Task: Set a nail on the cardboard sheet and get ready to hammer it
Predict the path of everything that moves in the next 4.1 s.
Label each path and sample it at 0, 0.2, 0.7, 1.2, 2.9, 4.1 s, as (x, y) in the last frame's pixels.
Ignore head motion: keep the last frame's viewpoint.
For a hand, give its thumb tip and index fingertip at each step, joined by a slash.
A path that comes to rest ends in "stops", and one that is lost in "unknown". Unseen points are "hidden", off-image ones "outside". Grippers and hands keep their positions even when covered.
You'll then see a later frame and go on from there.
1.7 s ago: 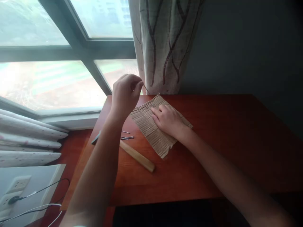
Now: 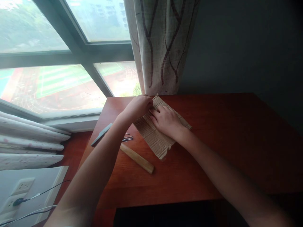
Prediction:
creased brown cardboard sheet: (159, 127) (159, 127) (159, 127) (158, 127) (124, 112) (124, 112)
steel nail: (153, 107) (152, 103) (121, 127) (121, 128) hidden hidden
left hand: (149, 105)/(152, 108) (150, 98)/(152, 100) (118, 124)/(118, 126) (117, 128)/(119, 128) unknown
right hand: (151, 116)/(151, 112) (151, 116)/(151, 111) (152, 117)/(151, 111) (152, 117)/(150, 111) (164, 120)/(163, 122) (164, 132)/(161, 130)

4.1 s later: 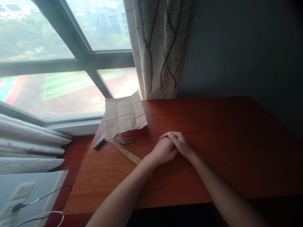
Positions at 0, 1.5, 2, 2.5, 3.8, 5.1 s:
left hand: (175, 149)/(181, 147) (175, 149)/(180, 146) (176, 150)/(180, 147) (176, 150)/(180, 147) (176, 150)/(180, 147) (115, 107)/(102, 100)
right hand: (163, 135)/(160, 133) (163, 136)/(161, 133) (164, 136)/(161, 134) (164, 136)/(161, 134) (164, 136)/(161, 133) (140, 110)/(143, 102)

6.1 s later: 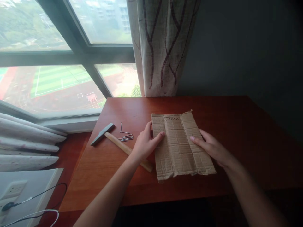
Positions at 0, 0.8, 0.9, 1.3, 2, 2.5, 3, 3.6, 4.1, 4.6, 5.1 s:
wooden-handled hammer: (125, 148) (125, 148) (125, 148) (125, 148) (125, 148) (125, 148) (125, 149) (122, 144) (143, 141) (194, 134) (248, 113)
left hand: (163, 134)/(159, 124) (156, 130)/(152, 121) (155, 130)/(152, 122) (154, 129)/(154, 124) (152, 131)/(152, 128) (129, 128)/(129, 126) (100, 140)/(97, 133) (97, 134)/(98, 129) unknown
right hand: (189, 135)/(185, 132) (194, 130)/(189, 122) (186, 137)/(176, 131) (176, 146)/(168, 136) (188, 140)/(179, 131) (194, 137)/(194, 135) (193, 138)/(193, 137) (195, 136)/(194, 136) (232, 127)/(221, 124) (200, 145)/(192, 130) (227, 121)/(230, 136)

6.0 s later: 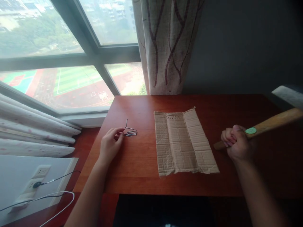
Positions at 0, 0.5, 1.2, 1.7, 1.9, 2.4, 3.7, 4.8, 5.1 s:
wooden-handled hammer: (267, 125) (271, 125) (277, 126) (273, 126) (274, 125) (268, 121) stops
steel nail: (130, 136) (130, 136) (126, 137) (137, 142) (138, 145) (143, 141) (183, 109) (183, 114) (183, 115)
left hand: (123, 134)/(124, 132) (124, 137)/(125, 137) (121, 141)/(122, 140) (132, 145)/(132, 144) (135, 147)/(133, 144) (138, 148)/(136, 142) (185, 111)/(183, 110) (182, 114)/(183, 115) (182, 115)/(184, 115)

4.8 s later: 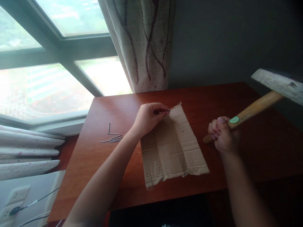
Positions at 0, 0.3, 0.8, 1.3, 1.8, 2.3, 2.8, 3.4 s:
wooden-handled hammer: (250, 112) (250, 111) (250, 111) (242, 110) (237, 107) (237, 107) (235, 107) (229, 97)
right hand: (218, 117)/(222, 132) (218, 117)/(223, 132) (218, 117)/(222, 131) (215, 116)/(218, 130) (213, 115)/(217, 128) (212, 116)/(217, 128) (212, 116)/(216, 127) (231, 111)/(231, 117)

